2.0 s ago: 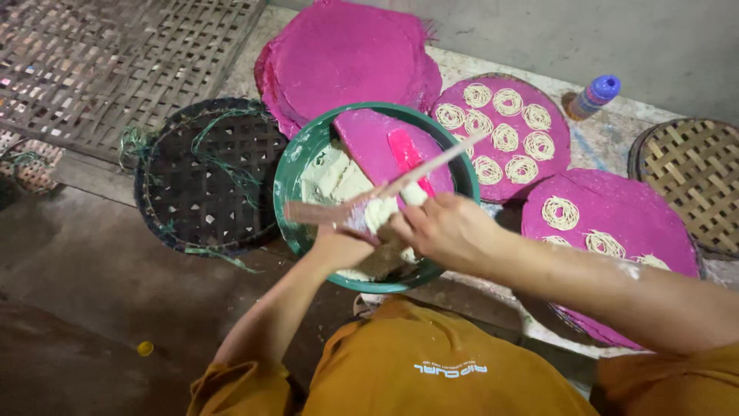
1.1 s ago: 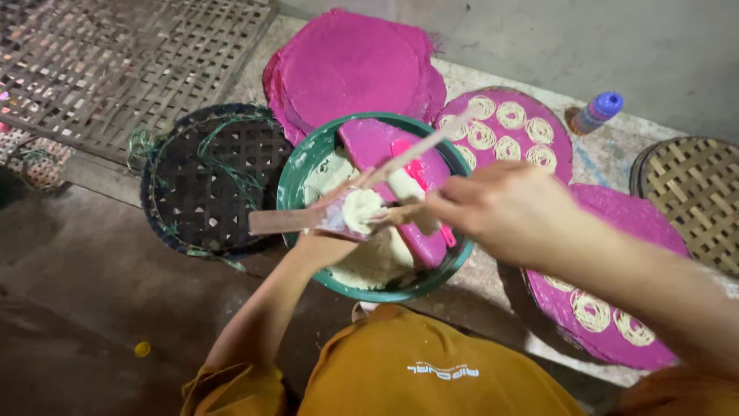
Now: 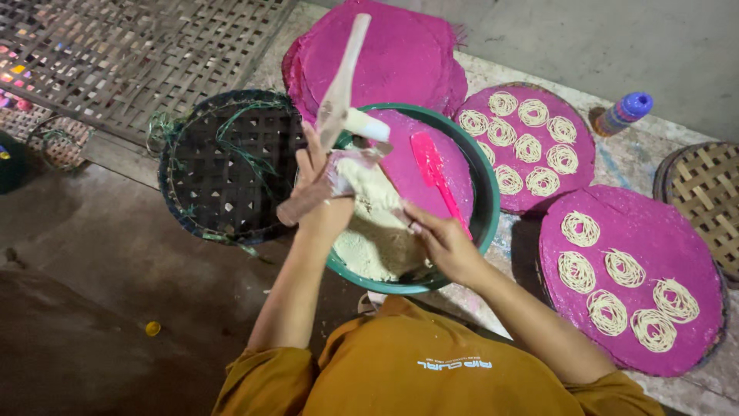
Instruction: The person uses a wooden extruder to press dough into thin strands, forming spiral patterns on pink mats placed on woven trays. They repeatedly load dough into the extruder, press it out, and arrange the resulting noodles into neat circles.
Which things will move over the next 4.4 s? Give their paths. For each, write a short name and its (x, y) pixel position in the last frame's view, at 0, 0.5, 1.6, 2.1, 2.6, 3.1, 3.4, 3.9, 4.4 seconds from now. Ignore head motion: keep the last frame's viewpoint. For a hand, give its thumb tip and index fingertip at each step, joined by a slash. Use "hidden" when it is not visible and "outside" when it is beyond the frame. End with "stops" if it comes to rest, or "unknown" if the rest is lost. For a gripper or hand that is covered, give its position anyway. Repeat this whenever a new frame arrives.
wooden dough extruder: (341, 162) (525, 195) outside outside outside outside outside outside outside
wooden dough spatula: (404, 217) hidden (392, 273) stops
tray with pink mat and noodle spirals: (630, 280) (630, 280) (630, 280) (646, 285) (654, 282) (671, 276) stops
left hand: (356, 171)/(343, 141) (479, 248)/(499, 227) outside (680, 244)/(684, 245) (651, 243)/(648, 239) (729, 198)/(723, 181) outside (695, 154)/(710, 151) (696, 151)/(716, 148)
right hand: (417, 228)/(403, 203) (617, 218)/(597, 155) outside outside outside outside outside outside outside

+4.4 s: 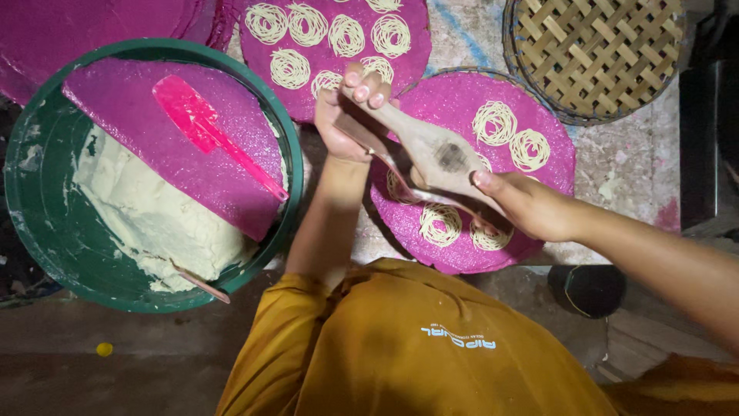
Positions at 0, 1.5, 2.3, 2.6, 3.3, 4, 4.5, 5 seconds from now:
wooden dough extruder: (436, 162) (521, 116) (499, 90) (510, 78) (565, 56) (528, 21) (528, 10) outside
left hand: (338, 95)/(350, 89) (409, 15)/(443, 26) outside/(426, 3) outside (452, 120)/(449, 75) outside outside outside
right hand: (479, 175)/(476, 222) (561, 127)/(526, 174) (533, 112)/(518, 149) (548, 101)/(542, 133) (604, 81)/(572, 111) (564, 39)/(545, 67) (565, 31)/(550, 74) (605, 8)/(585, 52)

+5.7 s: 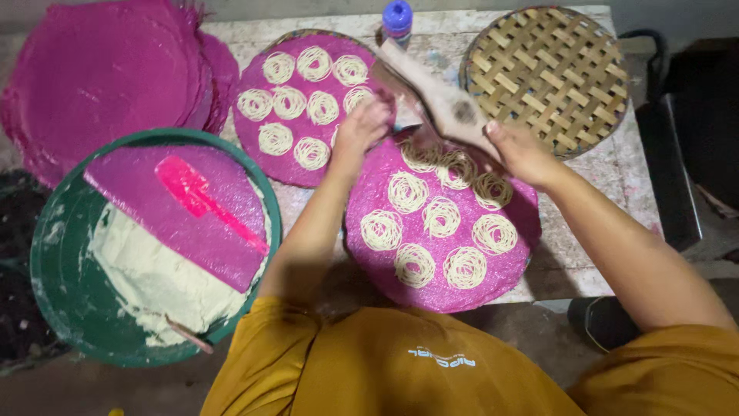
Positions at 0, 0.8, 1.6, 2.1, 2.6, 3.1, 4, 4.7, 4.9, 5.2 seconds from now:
wooden dough extruder: (453, 111) (377, 144) (391, 135) (495, 113) (581, 244) (557, 242) stops
tray with pink mat and noodle spirals: (441, 216) (439, 225) (439, 225) (439, 225) (439, 225) (431, 228) (395, 165) (445, 77) (483, 71) (542, 77)
woven bamboo tray: (546, 81) (546, 81) (546, 81) (546, 81) (546, 81) (546, 81) (549, 84) (631, 154) (630, 203) (673, 255)
left hand: (381, 104)/(392, 89) (241, 109)/(276, 127) (321, 128)/(369, 145) (345, 205)/(326, 172) (340, 240)/(355, 229) (337, 251)/(345, 232) (364, 255)/(351, 212) (434, 131)/(409, 101) (468, 109)/(444, 84) (542, 88)/(521, 67)
right hand: (485, 119)/(476, 156) (391, 160)/(403, 165) (416, 153)/(415, 158) (529, 170)/(508, 178) (582, 284)/(615, 295) (579, 290)/(600, 289) (632, 146)/(625, 148) outside outside outside

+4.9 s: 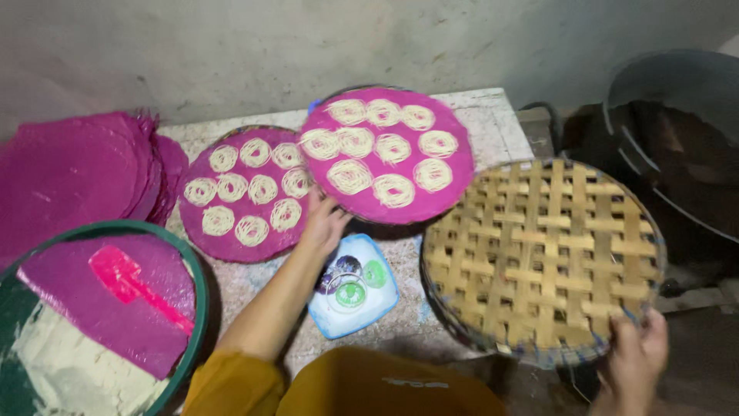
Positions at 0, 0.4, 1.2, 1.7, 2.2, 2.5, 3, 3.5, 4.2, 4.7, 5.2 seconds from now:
tray with pink mat and noodle spirals: (388, 154) (441, 154) hidden hidden hidden hidden (405, 158) stops
woven bamboo tray: (543, 257) (578, 306) (332, 226) (83, 289) (178, 303) (226, 310) (243, 351) (233, 345) stops
woven bamboo tray: hidden hidden hidden (68, 201) outside outside outside stops
round pink mat: (69, 183) (69, 183) (69, 183) (69, 183) (69, 183) (69, 183) (69, 183) (69, 183) (69, 183) outside outside
left hand: (339, 194)/(323, 173) (402, 171)/(389, 154) (193, 252)/(222, 231) outside outside outside outside outside outside outside outside
right hand: (618, 315)/(632, 302) (642, 328)/(666, 316) (421, 289)/(439, 251) (179, 351)/(172, 316) unknown

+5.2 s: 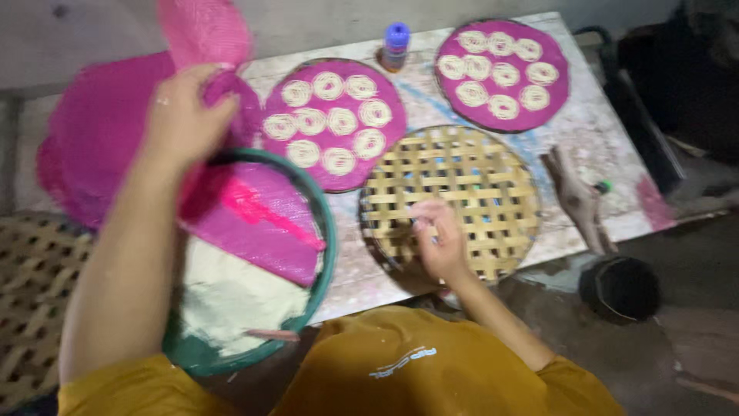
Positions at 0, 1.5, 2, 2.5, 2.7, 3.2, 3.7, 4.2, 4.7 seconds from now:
wooden dough extruder: (577, 199) (675, 184) (503, 288) (420, 378) (292, 332) (120, 270) (100, 287) (122, 283) (200, 289)
wooden dough spatula: (271, 335) (271, 335) (271, 335) (271, 335) (271, 335) (271, 335) (231, 274) (253, 291) (229, 262)
woven bamboo tray: (450, 208) (482, 189) (480, 179) stops
round pink mat: (208, 46) (468, 181) (474, 168) stops
left hand: (234, 101)/(219, 70) (469, 229)/(458, 218) (513, 275)/(514, 249) (399, 378)/(394, 360) (260, 384)/(280, 351) (147, 308)/(147, 293) (114, 302)/(108, 292) (132, 293)/(135, 294) (206, 294)/(164, 255)
right hand: (422, 223)/(417, 216) (655, 219)/(670, 211) (579, 283)/(552, 246) (481, 352)/(478, 315) (431, 302)/(438, 276) (228, 250)/(212, 235) (227, 289)/(222, 279) (275, 302)/(264, 292) (233, 268)/(238, 256)

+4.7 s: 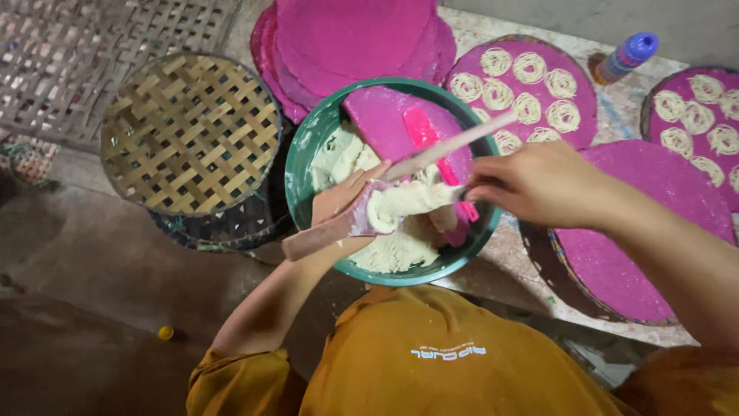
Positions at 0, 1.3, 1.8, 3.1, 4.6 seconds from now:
wooden dough extruder: (375, 202) (394, 194) (349, 149) outside outside
wooden dough spatula: (450, 194) (434, 215) (416, 216) (431, 256) (431, 256)
left hand: (393, 210)/(386, 159) (397, 196)/(394, 156) (365, 158)/(325, 111) (696, 314)/(693, 290) (663, 170)/(677, 174)
right hand: (466, 202)/(463, 193) (478, 233)/(461, 206) (437, 220)/(426, 193) outside outside

